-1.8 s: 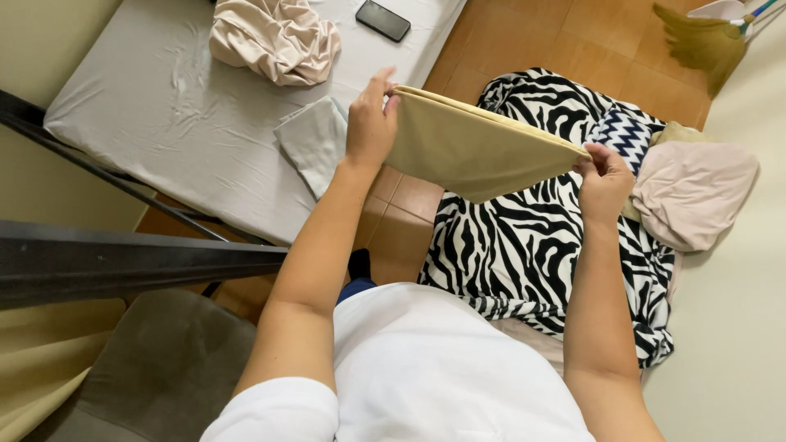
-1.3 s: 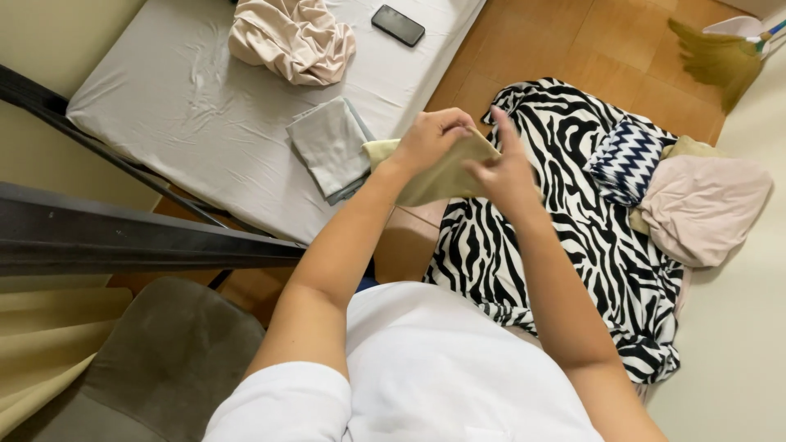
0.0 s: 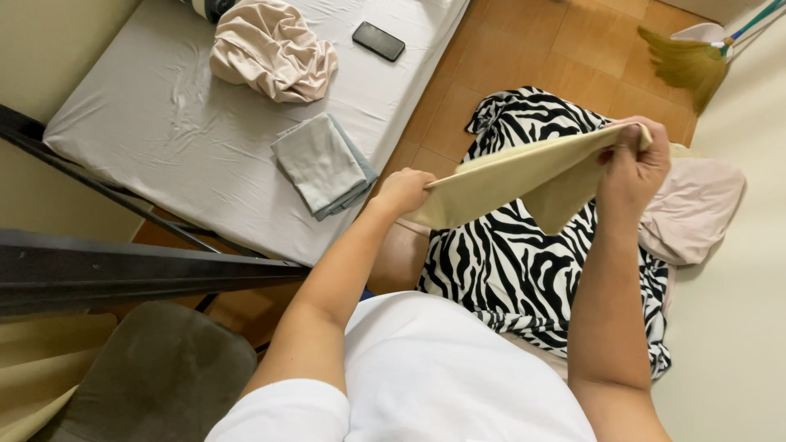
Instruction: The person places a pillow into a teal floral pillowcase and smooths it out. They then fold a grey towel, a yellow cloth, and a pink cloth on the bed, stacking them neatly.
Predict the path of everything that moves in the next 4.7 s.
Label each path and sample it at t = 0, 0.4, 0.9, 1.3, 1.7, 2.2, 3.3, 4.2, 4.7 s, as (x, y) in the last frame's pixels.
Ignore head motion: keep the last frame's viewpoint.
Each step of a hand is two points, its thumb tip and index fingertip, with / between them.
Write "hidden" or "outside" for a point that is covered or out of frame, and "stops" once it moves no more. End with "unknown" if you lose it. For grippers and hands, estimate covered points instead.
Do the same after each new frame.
yellow cloth: (528, 178) (513, 173) (450, 199) (442, 184) (439, 168) (449, 127) (432, 63) (406, 117) (383, 114)
left hand: (432, 189)/(438, 187) (383, 133)/(393, 128) (448, 144)/(458, 140) (427, 160)/(450, 157) (413, 183)/(428, 180) (424, 161)/(419, 158) (412, 122)/(413, 114) (378, 137)/(375, 130) (387, 143)/(367, 144)
right hand: (632, 123)/(619, 128) (633, 153)/(619, 159) (488, 163)/(494, 136) (455, 149)/(452, 142) (449, 143)/(450, 142) (475, 104)/(478, 101) (470, 64)/(466, 64) (413, 93)/(415, 96) (404, 114)/(400, 109)

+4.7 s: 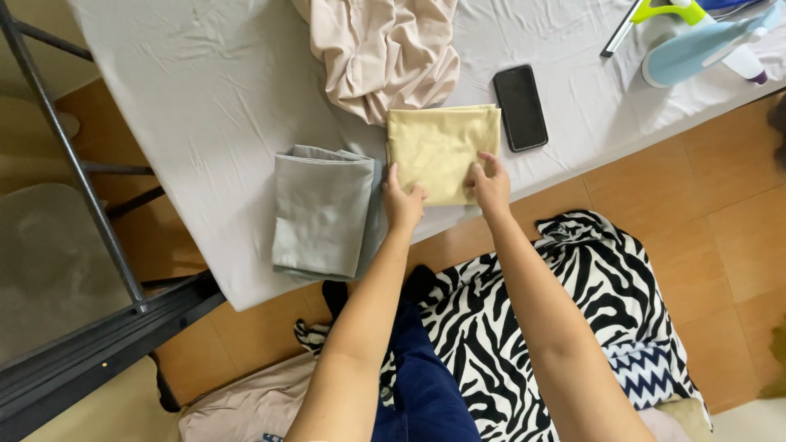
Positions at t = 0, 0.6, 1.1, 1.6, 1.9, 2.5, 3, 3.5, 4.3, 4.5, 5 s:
yellow cloth: (442, 151) (438, 174) (350, 204) (355, 180) (353, 186) (353, 192) (324, 199) stops
pale pink cloth: (383, 52) (383, 52) (383, 52) (383, 52) (383, 52) (383, 52) outside outside (412, 289) outside outside
left hand: (419, 184)/(400, 161) (408, 194)/(411, 192) (341, 170)/(338, 147) (328, 195)/(328, 188) (326, 203)/(315, 176) (382, 172)/(374, 177) (381, 186)/(373, 173) (376, 177)/(370, 166) (440, 181)/(445, 172) (450, 319)/(453, 309) outside
right hand: (477, 163)/(481, 153) (474, 201)/(469, 194) (353, 258)/(359, 245) (390, 202)/(410, 186) (396, 210)/(412, 195) (429, 150)/(444, 137) (418, 106)/(410, 119) (444, 122)/(437, 122) (431, 328)/(429, 314) (467, 382)/(460, 368) (457, 440)/(469, 420)

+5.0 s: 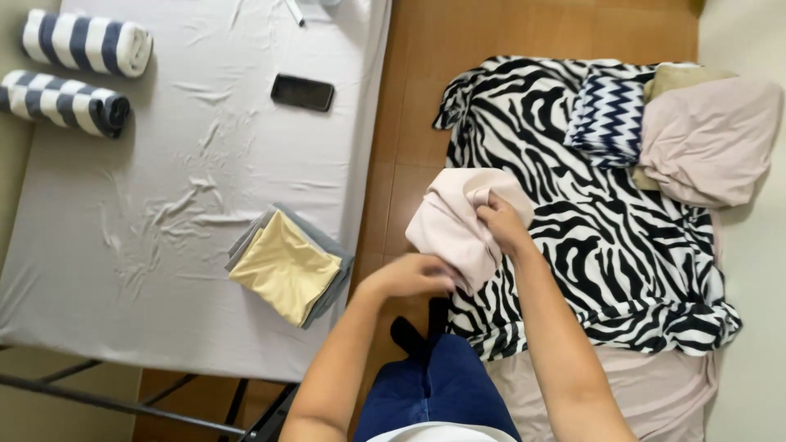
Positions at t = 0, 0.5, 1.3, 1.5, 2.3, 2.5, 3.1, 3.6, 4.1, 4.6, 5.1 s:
pale pink cloth: (461, 225) (487, 226) (503, 207) (504, 225) (488, 230) (484, 238) (501, 218) (495, 193) (501, 206) (471, 189) (478, 192)
left hand: (448, 288)/(450, 279) (464, 185)/(466, 179) (474, 188)/(469, 173) (475, 183)/(473, 144) (495, 161)/(504, 174) (477, 221)/(491, 197) (480, 190)/(486, 178) (481, 200)/(495, 189) (458, 133)/(464, 140) (480, 154)/(479, 140) (411, 130)/(410, 134)
right hand: (474, 212)/(467, 199) (506, 224)/(493, 215) (531, 174)/(521, 165) (525, 188)/(509, 181) (508, 195)/(509, 170) (514, 182)/(509, 166) (528, 167)/(489, 176) (545, 169)/(496, 170) (567, 173)/(601, 155) (496, 177)/(488, 193) (567, 165)/(535, 155)

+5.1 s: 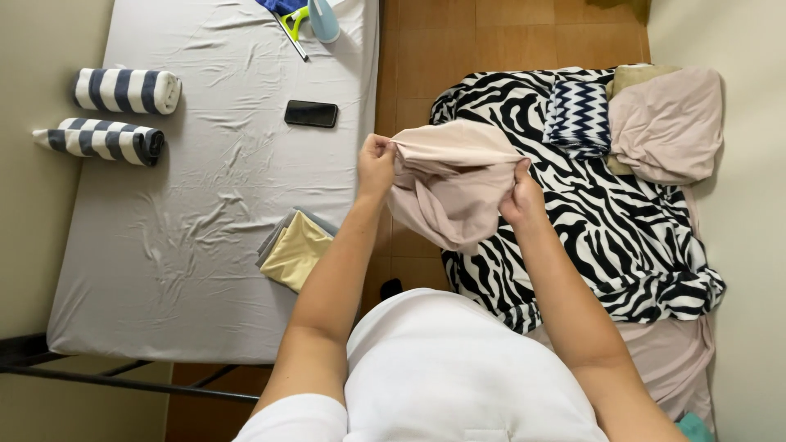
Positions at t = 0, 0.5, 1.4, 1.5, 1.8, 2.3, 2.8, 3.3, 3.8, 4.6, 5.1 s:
pale pink cloth: (452, 182) (470, 188) (458, 193) (429, 194) (447, 175) (452, 188) (450, 174) (471, 198) (462, 190) (410, 171) (442, 192)
left hand: (394, 142)/(393, 145) (463, 180)/(450, 161) (436, 137)/(434, 140) (441, 137)/(439, 141) (464, 154)/(463, 158) (421, 143)/(404, 135) (381, 154)/(381, 159) (474, 158)/(478, 149) (461, 142)/(471, 133) (389, 104)/(401, 96) (445, 154)/(438, 150)
right hand: (530, 156)/(502, 152) (511, 144)/(478, 143) (506, 163)/(497, 158) (464, 182)/(451, 179) (429, 198)/(434, 162) (474, 167)/(467, 157) (545, 145)/(537, 152) (492, 149)/(482, 151) (473, 171)/(473, 154) (440, 186)/(443, 171) (458, 147)/(459, 141)

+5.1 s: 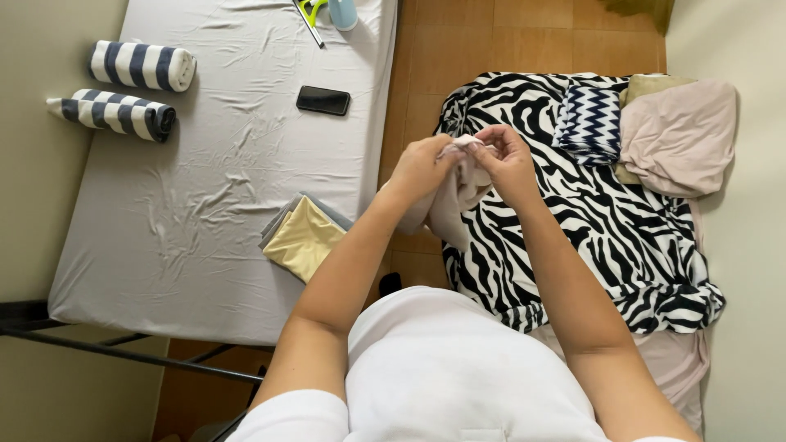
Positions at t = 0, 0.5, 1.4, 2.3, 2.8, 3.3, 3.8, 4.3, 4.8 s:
pale pink cloth: (454, 190) (450, 173) (423, 153) (460, 185) (478, 222) (448, 201) (414, 174) (453, 214) (447, 184)
left hand: (460, 152)/(452, 148) (425, 125)/(418, 133) (380, 123)/(387, 122) (308, 137)/(315, 128) (487, 160)/(481, 148) (407, 110)/(406, 110) (404, 99)/(411, 100) (439, 154)/(440, 125) (411, 133)/(415, 124)
right hand: (473, 146)/(475, 140) (496, 154)/(491, 146) (486, 143)/(497, 131) (582, 110)/(571, 125) (486, 144)/(480, 147) (480, 198)/(483, 195) (438, 188)/(436, 188) (444, 143)/(445, 143) (465, 169)/(467, 169)

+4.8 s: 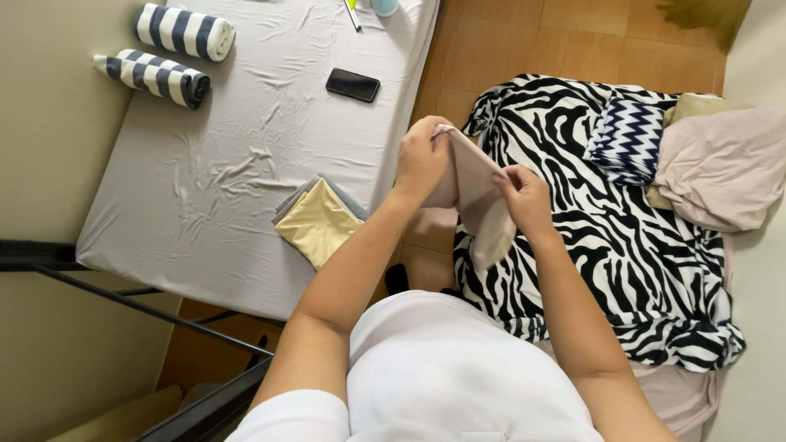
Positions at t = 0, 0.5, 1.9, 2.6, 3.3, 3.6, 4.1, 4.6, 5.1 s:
pale pink cloth: (473, 190) (475, 203) (452, 151) (447, 170) (438, 194) (468, 180) (474, 163) (465, 152) (398, 128)
left hand: (444, 134)/(450, 125) (478, 154)/(478, 153) (365, 103)/(365, 101) (385, 118)/(390, 107) (438, 161)/(457, 152) (419, 177)/(426, 170) (384, 143)/(386, 122) (371, 168)/(364, 142) (322, 151)/(315, 147)
right hand: (494, 177)/(496, 177) (494, 162)/(501, 160) (545, 141)/(555, 133) (507, 137)/(497, 133) (470, 171)/(460, 158) (529, 159)/(514, 148) (563, 146)/(548, 139) (527, 104)/(526, 101) (437, 50)/(433, 45)

